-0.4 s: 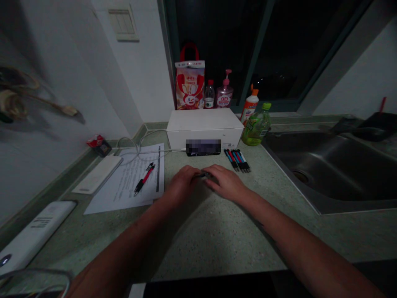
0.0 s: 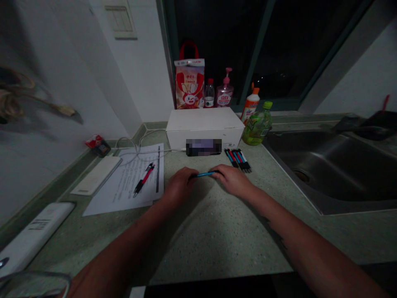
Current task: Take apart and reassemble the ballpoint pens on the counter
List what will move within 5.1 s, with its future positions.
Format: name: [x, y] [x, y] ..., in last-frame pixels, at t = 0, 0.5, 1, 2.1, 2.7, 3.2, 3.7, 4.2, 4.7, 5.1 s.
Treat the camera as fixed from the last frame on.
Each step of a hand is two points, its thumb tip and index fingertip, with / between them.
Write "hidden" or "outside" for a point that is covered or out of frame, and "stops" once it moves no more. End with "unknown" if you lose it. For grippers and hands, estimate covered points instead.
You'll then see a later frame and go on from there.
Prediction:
blue ballpoint pen: [204, 175] [206, 176] [207, 176] [206, 178] [210, 175] [220, 161] [208, 174] [208, 173] [207, 174] [202, 176]
thin white ink refill: hidden hidden hidden hidden [204, 178] [202, 173] [205, 187] stops
black pen grip section: hidden hidden hidden hidden [196, 179] [191, 176] [193, 182] [196, 189] stops
left hand: [194, 179]/[198, 176] [195, 175]/[197, 184] [196, 176]/[197, 179] [199, 180]/[201, 180] [199, 180]/[201, 180] [194, 177]/[197, 176] [203, 183]/[206, 177] [197, 179]/[201, 178] [192, 179]/[197, 177] [197, 187]/[197, 188]
right hand: [212, 175]/[209, 175] [210, 178]/[207, 177] [209, 178]/[205, 177] [208, 179]/[204, 178] [209, 178]/[206, 177] [221, 164]/[218, 162] [207, 177]/[201, 176] [208, 174]/[205, 173] [212, 177]/[210, 175] [206, 176]/[204, 176]

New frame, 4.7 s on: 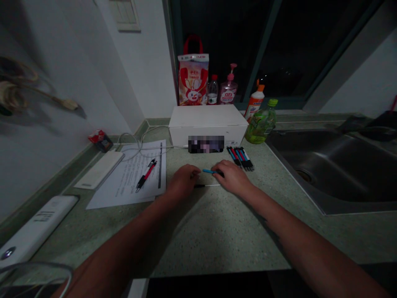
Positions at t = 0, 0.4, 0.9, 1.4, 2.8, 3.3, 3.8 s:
black pen grip section: [200, 186] [200, 186] [196, 181] [192, 176] [207, 174] [207, 172] [207, 170]
left hand: [195, 176]/[199, 174] [199, 184]/[199, 185] [198, 181]/[200, 180] [194, 177]/[195, 177] [200, 178]/[199, 176] [200, 176]/[202, 174] [198, 174]/[202, 175]
right hand: [214, 174]/[212, 172] [208, 173]/[206, 173] [208, 179]/[207, 179] [217, 172]/[215, 175] [208, 180]/[204, 174] [212, 173]/[210, 175] [213, 171]/[211, 173]

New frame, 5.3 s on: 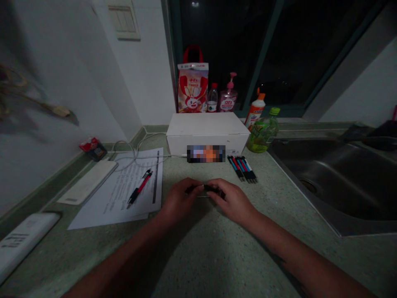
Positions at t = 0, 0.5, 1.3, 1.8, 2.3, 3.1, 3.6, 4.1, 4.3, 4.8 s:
black pen grip section: [209, 188] [210, 199] [211, 197] [212, 190] [210, 189] [212, 189] [212, 189] [213, 188] [212, 189] [216, 209]
left hand: [200, 187]/[202, 191] [183, 188]/[186, 191] [189, 190]/[192, 193] [202, 191]/[203, 192] [202, 191]/[205, 191] [202, 191]/[204, 190] [201, 189]/[204, 189] [201, 189]/[203, 189] [201, 189]/[203, 189] [205, 207]/[209, 208]
right hand: [209, 192]/[204, 187] [208, 202]/[202, 201] [210, 200]/[207, 200] [211, 193]/[207, 192] [211, 189]/[207, 190] [208, 192]/[208, 189] [208, 192]/[207, 189] [209, 190]/[207, 192] [208, 192]/[207, 189] [212, 191]/[212, 193]

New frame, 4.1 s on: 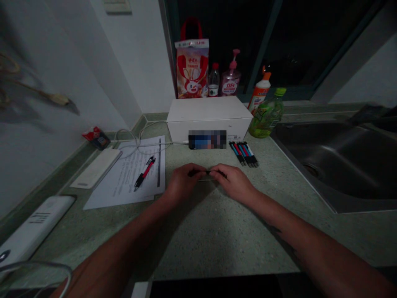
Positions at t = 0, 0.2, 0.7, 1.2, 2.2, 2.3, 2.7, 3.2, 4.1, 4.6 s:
blue ballpoint pen: [206, 171] [206, 171] [206, 171] [206, 171] [206, 171] [206, 171] [206, 171] [207, 170] [207, 173] [216, 165]
black pen grip section: [214, 172] [213, 173] [217, 191] stops
left hand: [202, 173]/[205, 173] [202, 174]/[204, 173] [207, 189]/[210, 190] [194, 177]/[196, 179] [189, 177]/[191, 180] [189, 177]/[191, 180] [193, 179]/[195, 182] [200, 174]/[198, 175] [196, 172]/[198, 174] [200, 179]/[201, 179]
right hand: [211, 174]/[209, 176] [210, 176]/[209, 173] [213, 175]/[213, 177] [216, 178]/[214, 180] [218, 177]/[217, 180] [218, 177]/[217, 180] [217, 179]/[216, 181] [214, 173]/[212, 169] [214, 175]/[211, 173] [216, 169]/[216, 167]

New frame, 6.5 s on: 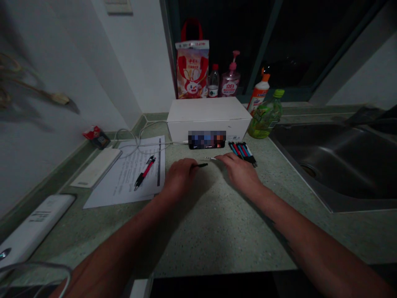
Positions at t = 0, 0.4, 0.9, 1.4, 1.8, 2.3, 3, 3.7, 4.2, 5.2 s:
blue ballpoint pen: [218, 159] [217, 160] [212, 168] [211, 170] [211, 168] [211, 170] [211, 170] [211, 170] [211, 170] [217, 169]
left hand: [195, 168]/[197, 168] [190, 163]/[193, 164] [196, 168]/[199, 169] [196, 171]/[200, 170] [197, 171]/[200, 170] [198, 169]/[199, 170] [200, 171]/[200, 169] [199, 169]/[199, 169] [198, 170]/[200, 171] [208, 183]/[208, 183]
right hand: [229, 165]/[214, 158] [228, 166]/[214, 160] [216, 170]/[210, 169] [215, 171]/[209, 169] [216, 171]/[208, 171] [215, 171]/[208, 170] [214, 171]/[208, 170] [214, 171]/[208, 171] [214, 171]/[208, 171] [219, 157]/[217, 148]

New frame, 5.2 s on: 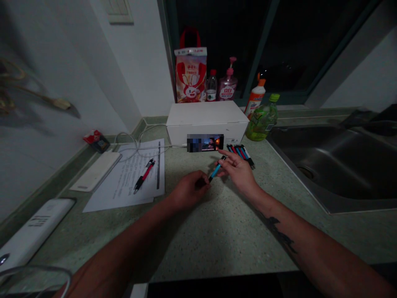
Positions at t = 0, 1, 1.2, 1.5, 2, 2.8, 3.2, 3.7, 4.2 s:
blue ballpoint pen: [215, 171] [253, 148] [251, 152] [250, 152] [249, 151] [253, 157] stops
red ballpoint pen: [146, 175] [146, 175] [146, 175] [151, 170] [160, 163] [188, 164] [204, 170] [210, 173] [212, 172]
left hand: [207, 186]/[207, 186] [191, 171]/[194, 166] [183, 165]/[183, 159] [154, 164]/[149, 162] [155, 166]/[154, 166] [186, 167]/[189, 167] [199, 174]/[203, 171] [201, 174]/[204, 175] [200, 175]/[201, 174]
right hand: [218, 160]/[216, 151] [251, 151]/[252, 147] [252, 153]/[250, 152] [251, 153]/[251, 151] [248, 152]/[247, 151] [220, 164]/[217, 158] [217, 165]/[212, 168] [211, 175]/[207, 175] [213, 173]/[210, 173]

